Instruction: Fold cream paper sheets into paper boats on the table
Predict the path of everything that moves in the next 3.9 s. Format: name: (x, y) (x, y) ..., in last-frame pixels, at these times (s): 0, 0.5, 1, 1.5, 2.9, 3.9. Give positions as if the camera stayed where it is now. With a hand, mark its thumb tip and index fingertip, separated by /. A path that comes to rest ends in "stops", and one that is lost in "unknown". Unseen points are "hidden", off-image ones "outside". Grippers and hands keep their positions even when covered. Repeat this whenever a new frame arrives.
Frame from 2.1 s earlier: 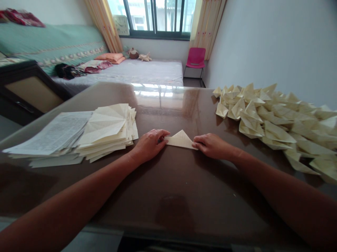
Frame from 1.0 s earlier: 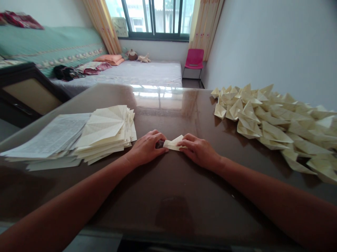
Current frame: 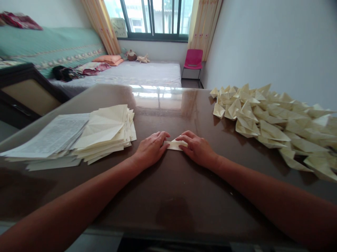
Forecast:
folded cream paper boat: (175, 145) (175, 146) (175, 143) (176, 136) (177, 137) (176, 131)
left hand: (168, 144)/(169, 139) (170, 149)/(168, 145) (167, 147)/(168, 143) (164, 141)/(164, 138) (168, 135)/(164, 143) (167, 133)/(162, 144)
right hand: (181, 146)/(176, 141) (181, 148)/(176, 142) (184, 147)/(178, 140) (186, 140)/(186, 145) (186, 138)/(192, 149) (188, 133)/(193, 144)

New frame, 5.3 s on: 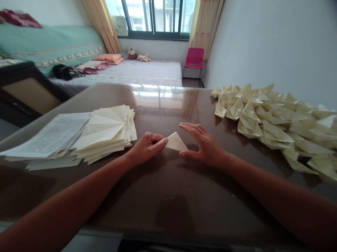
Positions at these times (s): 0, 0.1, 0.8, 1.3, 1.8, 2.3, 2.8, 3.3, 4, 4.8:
folded cream paper boat: (176, 143) (180, 147) (177, 153) (177, 148) (178, 150) (181, 148) stops
left hand: (170, 141)/(160, 154) (173, 144)/(162, 158) (175, 150)/(172, 151) (179, 153)/(176, 147) (171, 150)/(171, 142) (169, 148)/(173, 147) (177, 155)/(180, 154) (177, 158)/(184, 154) (180, 157)/(184, 155) (180, 154)/(180, 153)
right hand: (182, 152)/(180, 127) (180, 158)/(175, 132) (181, 157)/(173, 141) (181, 153)/(173, 142) (185, 148)/(178, 142) (191, 147)/(187, 145) (194, 148)/(188, 148) (191, 146)/(182, 143) (192, 143)/(183, 134) (192, 155)/(187, 151)

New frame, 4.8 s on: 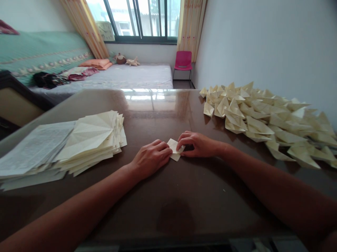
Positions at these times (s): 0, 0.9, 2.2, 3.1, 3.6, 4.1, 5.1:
folded cream paper boat: (174, 149) (173, 149) (175, 149) (171, 152) (172, 153) (168, 144) (171, 146)
left hand: (171, 155)/(171, 155) (166, 146)/(166, 144) (161, 155)/(168, 152) (167, 150)/(167, 143) (167, 150)/(168, 140) (166, 148)/(165, 143) (166, 146)/(169, 141)
right hand: (183, 155)/(177, 153) (178, 143)/(177, 141) (188, 150)/(187, 153) (176, 150)/(174, 151) (175, 148)/(174, 139) (176, 149)/(175, 147) (177, 145)/(175, 142)

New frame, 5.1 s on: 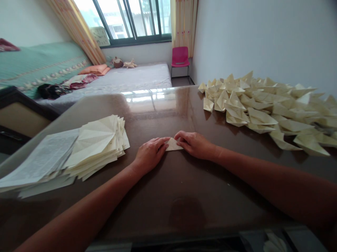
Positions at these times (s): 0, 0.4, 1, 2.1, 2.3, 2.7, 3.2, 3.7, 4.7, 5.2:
folded cream paper boat: (173, 145) (172, 145) (174, 147) (173, 145) (171, 145) (172, 144) (170, 146) (169, 153) (170, 154) (170, 151)
left hand: (167, 145)/(170, 140) (166, 145)/(172, 139) (170, 152)/(179, 146) (167, 151)/(169, 140) (167, 151)/(169, 141) (166, 150)/(167, 134) (167, 147)/(168, 140) (171, 151)/(170, 146) (171, 150)/(171, 147) (170, 153)/(172, 143)
right hand: (178, 143)/(176, 140) (177, 143)/(176, 141) (181, 148)/(175, 143) (181, 144)/(181, 144) (176, 144)/(176, 141) (177, 142)/(172, 137) (173, 147)/(167, 139) (171, 155)/(164, 151) (173, 155)/(168, 155) (172, 153)/(169, 148)

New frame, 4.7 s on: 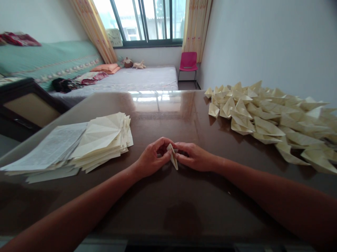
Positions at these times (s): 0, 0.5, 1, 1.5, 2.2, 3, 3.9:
left hand: (174, 151)/(174, 148) (173, 155)/(175, 145) (170, 153)/(172, 142) (166, 157)/(170, 158) (165, 161)/(168, 162) (171, 166)/(171, 163) (173, 168)/(173, 168)
right hand: (175, 157)/(170, 156) (174, 154)/(172, 149) (177, 153)/(174, 145) (180, 156)/(177, 155) (183, 164)/(171, 164) (180, 160)/(172, 154) (176, 156)/(176, 152)

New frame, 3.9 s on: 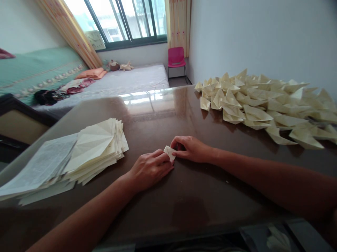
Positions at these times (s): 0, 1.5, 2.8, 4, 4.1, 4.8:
folded cream paper boat: (170, 153) (170, 152) (163, 143) (166, 143) (164, 144) (250, 104)
left hand: (171, 167)/(171, 166) (165, 149)/(165, 151) (167, 150)/(163, 138) (165, 145)/(165, 141) (162, 145)/(159, 137) (165, 151)/(169, 145)
right hand: (173, 155)/(172, 150) (170, 147)/(173, 150) (175, 143)/(178, 139) (170, 146)/(171, 146) (169, 146)/(171, 146) (245, 104)/(241, 108)

